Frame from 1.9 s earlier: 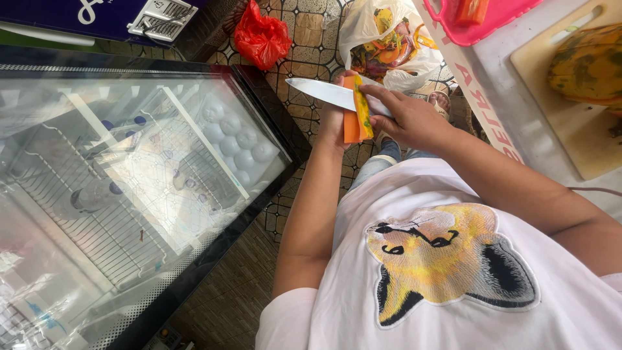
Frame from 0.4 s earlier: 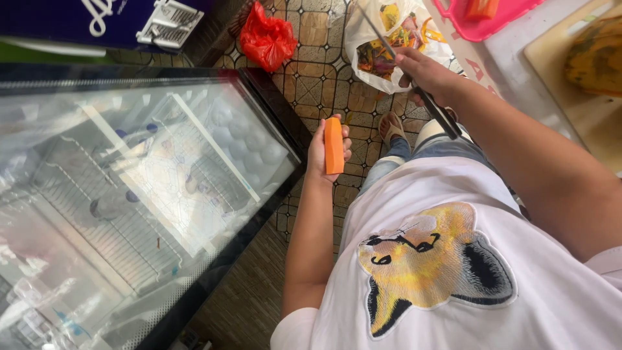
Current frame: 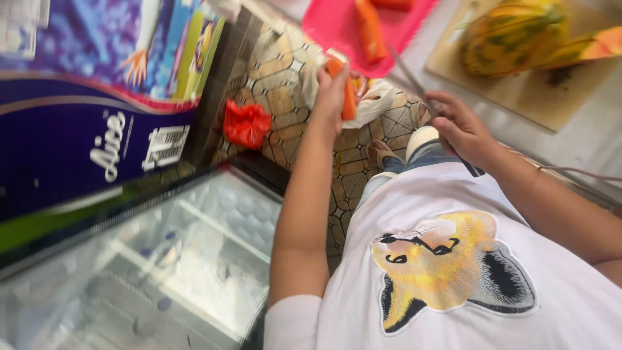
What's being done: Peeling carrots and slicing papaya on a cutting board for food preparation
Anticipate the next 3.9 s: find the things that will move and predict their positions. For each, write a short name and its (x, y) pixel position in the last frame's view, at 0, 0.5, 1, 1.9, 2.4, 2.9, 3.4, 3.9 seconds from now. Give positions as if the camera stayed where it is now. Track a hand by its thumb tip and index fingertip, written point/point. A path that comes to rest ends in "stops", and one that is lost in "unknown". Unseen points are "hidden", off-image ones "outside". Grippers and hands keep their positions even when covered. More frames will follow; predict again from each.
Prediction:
kitchen knife with black handle: (432, 109) outside (613, 44) outside (470, 56) (346, 165) (337, 173) (333, 164)
orange papaya slice: (342, 89) outside outside outside outside hidden hidden hidden
orange papaya slice: hidden outside outside outside (437, 92) (324, 136) (321, 142) (322, 147)
left hand: (347, 65)/(340, 68) (564, 37)/(578, 8) (577, 60)/(613, 37) outside (420, 63)/(452, 70) (315, 125)/(328, 125) (312, 136)/(321, 133) (308, 135)/(313, 128)
right hand: (436, 121)/(429, 96) outside (606, 70)/(610, 42) outside (449, 80)/(445, 47) (359, 178)/(340, 146) (346, 184)/(328, 156) (338, 174)/(325, 150)

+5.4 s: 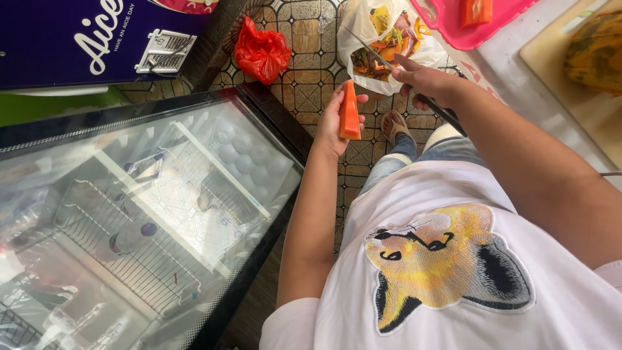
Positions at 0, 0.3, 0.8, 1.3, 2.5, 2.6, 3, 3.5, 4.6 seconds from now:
kitchen knife with black handle: (403, 80) (378, 94) (377, 134) (378, 139) (389, 126) (395, 128) (395, 95) (364, 163) (364, 140)
orange papaya slice: (349, 111) (350, 109) (357, 99) (357, 101) (373, 146) (368, 149) (352, 150) (345, 130) (353, 131)
yellow-green papaya peel strip: hidden hidden (358, 96) (358, 98) (399, 117) (403, 112) hidden hidden hidden
yellow-green papaya peel strip: hidden hidden hidden hidden hidden hidden (358, 146) (349, 122) (361, 124)
left hand: (341, 89)/(353, 82) (347, 82)/(352, 80) (347, 80)/(355, 76) (348, 78)/(356, 75) (363, 116)/(371, 117) (361, 122)/(369, 122) (342, 125)/(353, 125) (334, 104)/(344, 104) (339, 99)/(353, 96)
right hand: (393, 71)/(394, 55) (385, 105)/(375, 83) (381, 144)/(366, 113) (381, 150)/(369, 117) (378, 120)/(370, 105) (381, 116)/(374, 112) (390, 73)/(383, 96) (367, 170)/(354, 143) (373, 152)/(360, 121)

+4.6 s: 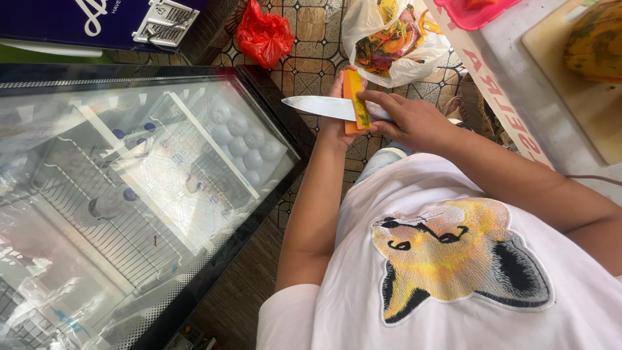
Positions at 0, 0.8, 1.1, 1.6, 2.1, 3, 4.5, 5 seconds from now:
kitchen knife with black handle: (362, 111) (370, 90) (373, 86) (404, 99) (399, 72) outside outside outside
orange papaya slice: (352, 101) (357, 110) (358, 111) (342, 147) (322, 167) outside stops
yellow-green papaya peel strip: (360, 100) (368, 101) (371, 104) (413, 66) hidden hidden hidden hidden
left hand: (339, 72)/(354, 70) (350, 69)/(364, 69) (355, 76)/(368, 75) (336, 125)/(349, 125) (314, 145)/(325, 144) outside (617, 110)/outside (612, 113)/outside
right hand: (369, 123)/(360, 91) (376, 104)/(371, 71) (378, 101)/(373, 73) (400, 83)/(394, 89) (396, 51)/(389, 79) outside outside outside

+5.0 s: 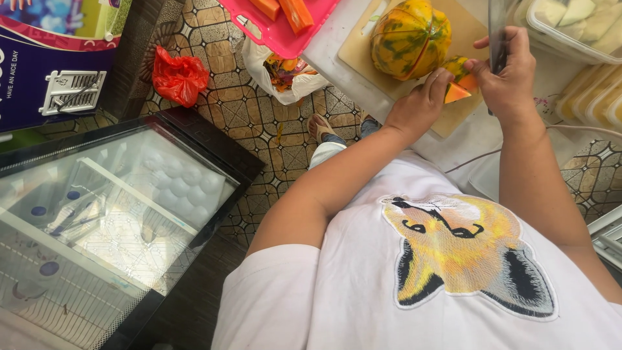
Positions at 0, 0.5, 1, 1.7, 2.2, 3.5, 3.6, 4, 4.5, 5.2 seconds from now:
kitchen knife with black handle: (497, 44) (511, 29) (311, 127) (272, 135) (257, 128) (270, 97) (278, 100) (275, 93) (251, 102) (226, 157)
orange papaya slice: (456, 92) (365, 94) (307, 94) (265, 109) (263, 114) (239, 148) (239, 149) (240, 144) (239, 133) (233, 120)
left hand: (440, 94)/(447, 79) (353, 85)/(345, 69) (296, 89)/(302, 88) (246, 102)/(251, 91) (244, 103)/(246, 92) (224, 136)/(233, 128) (224, 137)/(233, 129) (218, 132)/(230, 125) (212, 112)/(233, 108) (211, 109)/(221, 103)
right hand: (470, 59)/(491, 43) (485, 29)/(511, 25) (319, 141)/(309, 103) (280, 148)/(267, 124) (264, 137)/(252, 115) (265, 101)/(253, 79) (267, 98)/(262, 78) (264, 90)/(254, 70) (249, 111)/(244, 88) (238, 169)/(222, 143)

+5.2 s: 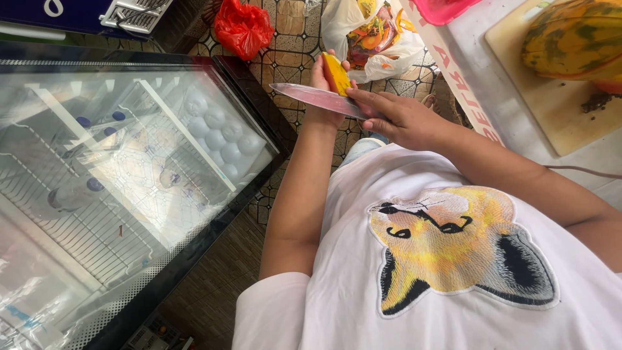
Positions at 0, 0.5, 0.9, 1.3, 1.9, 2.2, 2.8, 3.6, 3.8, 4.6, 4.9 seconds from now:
kitchen knife with black handle: (352, 108) (360, 106) (359, 116) (358, 104) (367, 68) (383, 47) (391, 32) (360, 104) (359, 101) (364, 78) (366, 69)
orange papaya slice: (335, 76) (344, 87) (343, 86) (351, 92) (365, 88) (362, 72) (344, 80) (344, 68) (342, 68) (351, 84) (353, 90)
yellow papaya peel strip: (337, 75) (348, 81) (347, 86) (354, 84) (369, 68) (388, 41) (401, 8) hidden hidden hidden hidden
yellow-green papaya peel strip: hidden hidden hidden hidden hidden hidden (350, 76) (352, 66) (349, 66) (362, 75) (366, 79)
left hand: (319, 57)/(332, 53) (331, 61)/(346, 61) (327, 61)/(341, 62) (336, 64)/(348, 65) (353, 50)/(371, 52) (353, 30)/(369, 33) (327, 54)/(344, 50) (325, 44)/(335, 39) (320, 46)/(331, 41) (339, 45)/(350, 45) (345, 46)/(356, 51)
right hand: (365, 125)/(349, 93) (376, 122)/(357, 97) (377, 130)/(355, 102) (371, 121)/(356, 92) (376, 86)/(361, 55) (380, 51)/(366, 25) (385, 20)/(394, 14) (372, 118)/(358, 78) (370, 117)/(358, 79) (374, 97)/(364, 63) (375, 90)/(367, 53)

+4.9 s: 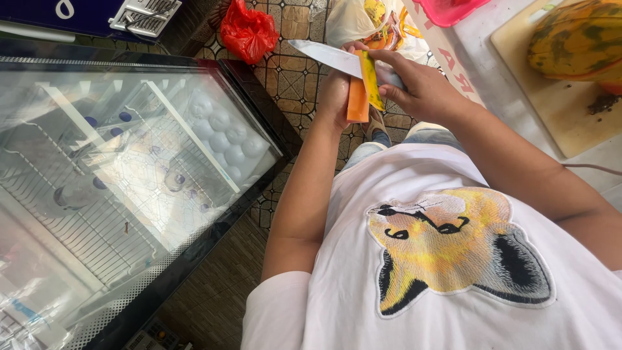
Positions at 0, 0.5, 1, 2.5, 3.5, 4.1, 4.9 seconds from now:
kitchen knife with black handle: (371, 71) (395, 105) (392, 85) outside outside (575, 87) (398, 81)
orange papaya slice: (358, 91) (348, 121) (313, 159) outside outside hidden hidden
orange papaya slice: (612, 87) (612, 87) (612, 87) (612, 87) outside (439, 29) (377, 51)
yellow-green papaya peel strip: (371, 81) (392, 83) (394, 56) hidden hidden hidden hidden
left hand: (350, 47)/(361, 53) (340, 98)/(354, 100) (305, 138)/(316, 137) outside outside (420, 5)/(434, 14) (364, 28)/(381, 40)
right hand: (380, 91)/(373, 55) (386, 92)/(381, 92) (385, 66)/(383, 93) outside outside (571, 115)/(573, 73) (411, 103)/(399, 67)

